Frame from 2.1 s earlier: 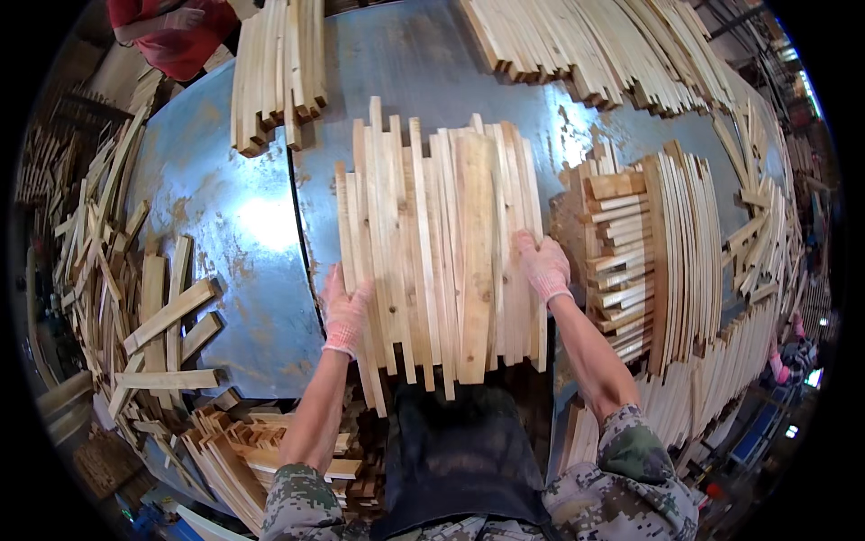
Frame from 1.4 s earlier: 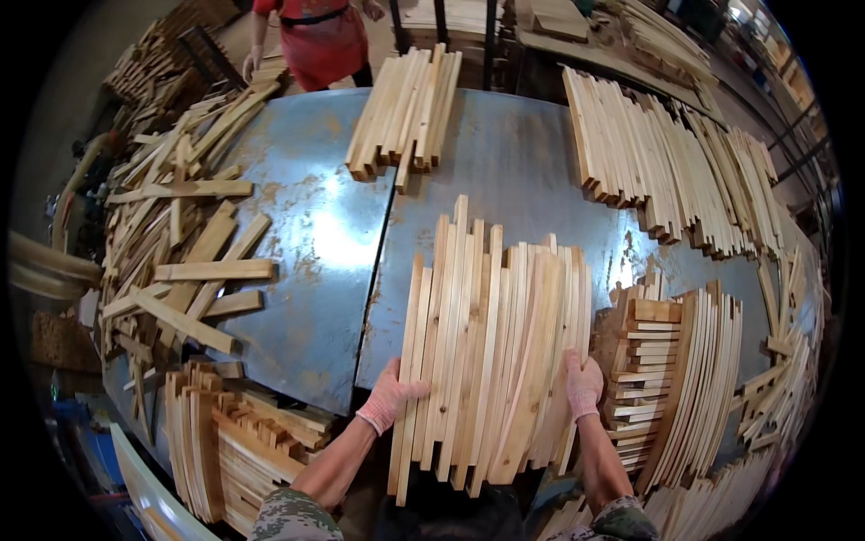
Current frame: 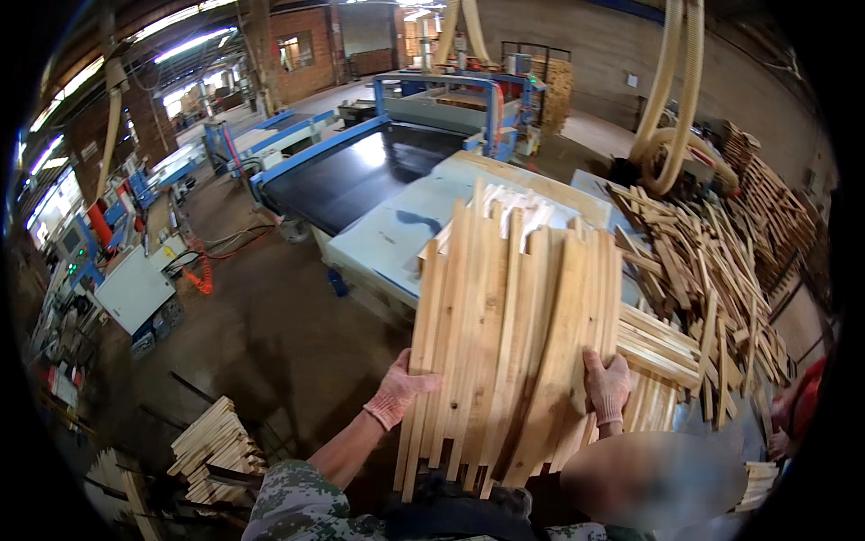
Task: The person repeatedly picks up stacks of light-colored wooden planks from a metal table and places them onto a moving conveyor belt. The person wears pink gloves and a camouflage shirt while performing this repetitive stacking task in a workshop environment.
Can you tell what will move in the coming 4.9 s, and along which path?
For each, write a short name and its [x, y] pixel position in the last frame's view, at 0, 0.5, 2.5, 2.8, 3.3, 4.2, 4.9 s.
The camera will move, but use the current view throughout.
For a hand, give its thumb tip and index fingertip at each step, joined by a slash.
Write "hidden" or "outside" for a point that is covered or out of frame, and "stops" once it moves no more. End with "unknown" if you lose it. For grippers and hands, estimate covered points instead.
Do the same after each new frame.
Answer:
bundle of light wooden planks: [514, 338] [327, 299] [334, 177] [323, 168] [315, 160] [320, 161] [323, 167]
wide yellowish wooden plank: [554, 358] [351, 287] [338, 179] [331, 169] [323, 165] [350, 176] [342, 177]
left hand: [438, 379]/[429, 353] [276, 355]/[271, 345] [320, 167]/[318, 157] [319, 174]/[322, 164] [316, 160]/[324, 161] [330, 180]/[334, 171] [329, 184]/[333, 175]
right hand: [589, 352]/[601, 368] [371, 261]/[400, 270] [350, 176]/[359, 188] [344, 168]/[352, 181] [329, 166]/[342, 168] [328, 187]/[352, 184] [325, 191]/[342, 192]

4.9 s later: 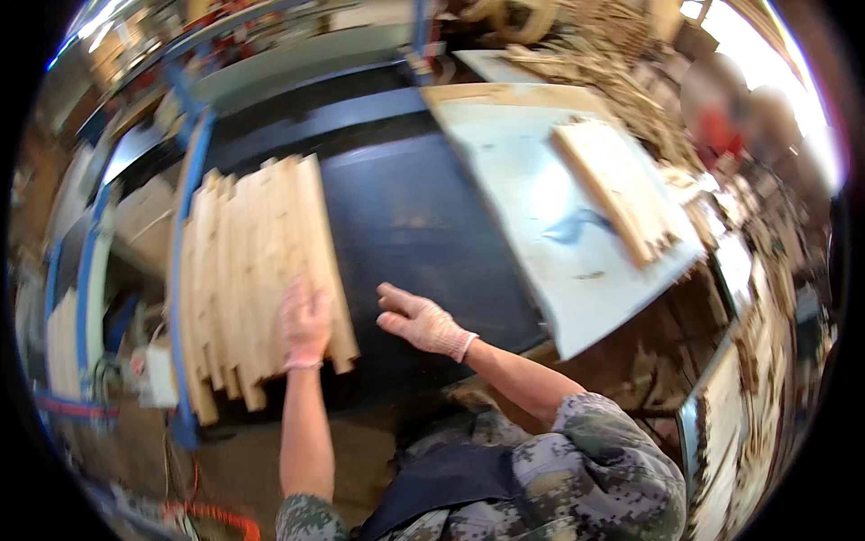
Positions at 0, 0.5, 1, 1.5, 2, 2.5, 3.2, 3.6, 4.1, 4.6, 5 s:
small bundle of light wooden planks: [615, 187] [615, 187] [600, 202] [581, 203] [451, 225] [400, 246] [396, 236] stops
left hand: [324, 294]/[306, 274] [389, 274]/[366, 250] [556, 283]/[540, 254] [571, 274]/[544, 242] [454, 301]/[412, 272] [372, 323]/[333, 295] [638, 419]/[640, 406] [659, 438]/[669, 426] [551, 369]/[544, 369] [629, 345]/[620, 347] [683, 356]/[672, 349]
right hand: [385, 315]/[389, 284] [611, 194]/[623, 183] [631, 184]/[633, 187] [615, 178]/[621, 191] [493, 211]/[509, 214] [460, 227]/[467, 225] [593, 364]/[592, 364] [651, 406]/[647, 399] [632, 460]/[631, 466] [667, 447]/[662, 458] [692, 451]/[688, 464]

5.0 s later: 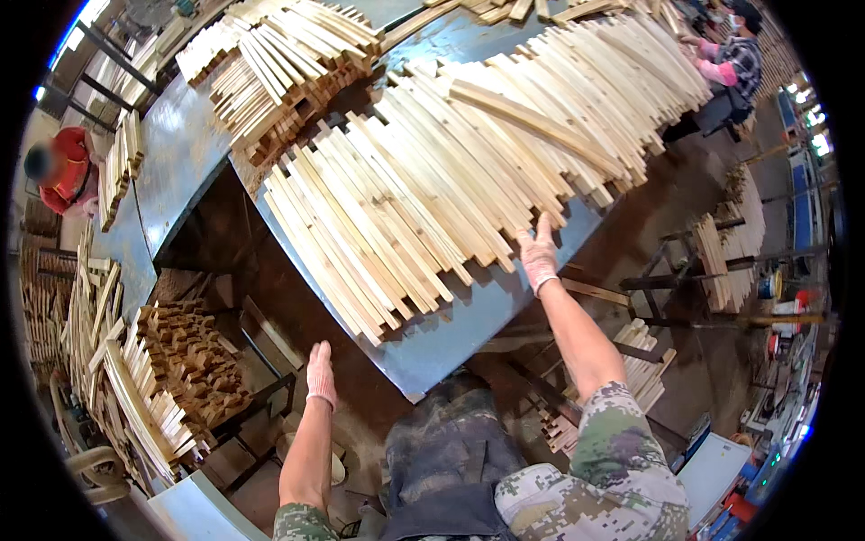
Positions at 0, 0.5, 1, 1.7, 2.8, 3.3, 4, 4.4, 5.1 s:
wide bundle of light wooden planks: [378, 220] [377, 209] [378, 221] [421, 322] [279, 429] outside outside outside outside
narrow bunch of wooden planks: hidden [292, 249] [304, 255] [356, 346] [271, 462] outside outside outside outside
left hand: [323, 343]/[319, 342] [289, 269]/[314, 271] [291, 258]/[307, 263] [363, 374]/[368, 361] [305, 505]/[288, 476] outside outside outside outside
right hand: [517, 227]/[543, 212] [517, 260]/[525, 246] [476, 177]/[483, 157] [536, 309]/[532, 305] [392, 313]/[398, 301] [234, 511]/[235, 500] outside/[230, 538] outside/[210, 528] [206, 537]/[202, 525]

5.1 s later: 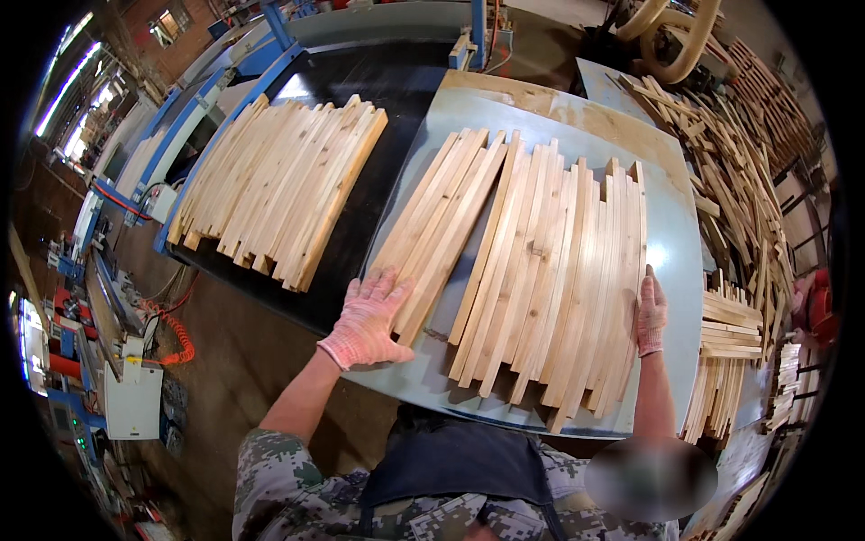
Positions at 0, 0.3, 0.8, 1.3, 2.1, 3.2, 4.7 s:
wide bundle of light wooden planks: [551, 277] [551, 280] [550, 277] [550, 280] [535, 259] [524, 273] [544, 275]
narrow bunch of wooden planks: [432, 230] [433, 227] [369, 194] [371, 72] stops
single light wooden plank: [456, 237] [459, 228] [392, 191] [441, 238] [471, 251] stops
left hand: [415, 350]/[413, 278] [445, 276]/[425, 223] [380, 230]/[361, 196] [444, 261]/[424, 240] [213, 213]/[196, 207] [175, 218]/[172, 210] [404, 304]/[401, 263]
right hand: [648, 279]/[647, 269] [647, 282]/[647, 270] [641, 285]/[644, 271] [643, 284]/[646, 271] [555, 263]/[582, 224] [474, 269]/[514, 251] [636, 295]/[665, 296]

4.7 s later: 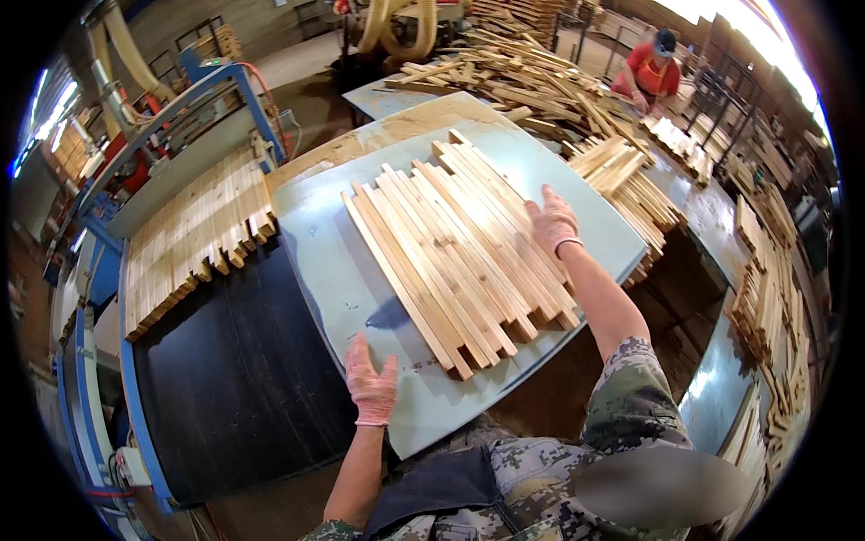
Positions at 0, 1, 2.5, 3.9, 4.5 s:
wide bundle of light wooden planks: [459, 254] [453, 237] hidden hidden hidden
left hand: [393, 360]/[362, 335] [409, 347]/[380, 324] stops
right hand: [529, 204]/[547, 187] [529, 187]/[532, 198] unknown

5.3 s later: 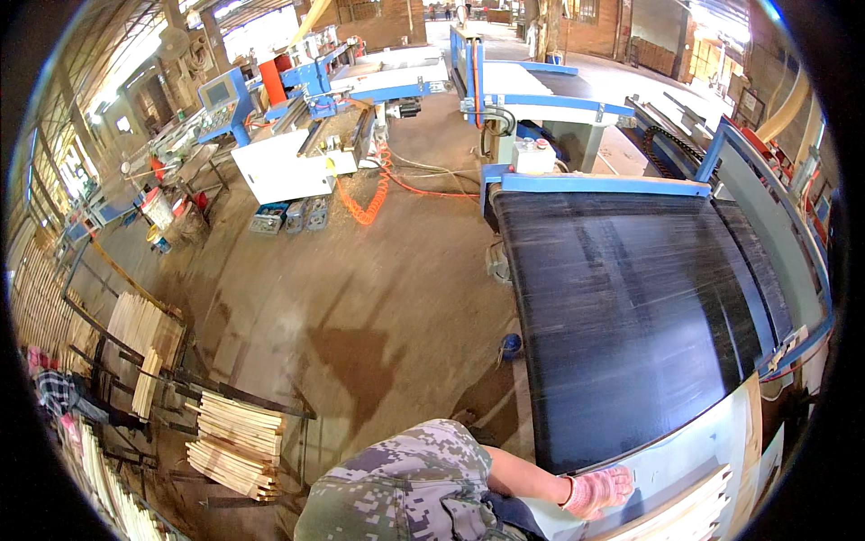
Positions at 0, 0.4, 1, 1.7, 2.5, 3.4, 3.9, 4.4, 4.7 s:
wide bundle of light wooden planks: [676, 514] [676, 514] [676, 514] [669, 500] [607, 249] [661, 281] hidden hidden hidden
left hand: [598, 519]/[625, 496] [598, 520]/[622, 501] [598, 514]/[624, 493] [614, 482]/[644, 450] [581, 233]/[575, 207] [651, 284]/[659, 261] outside outside outside

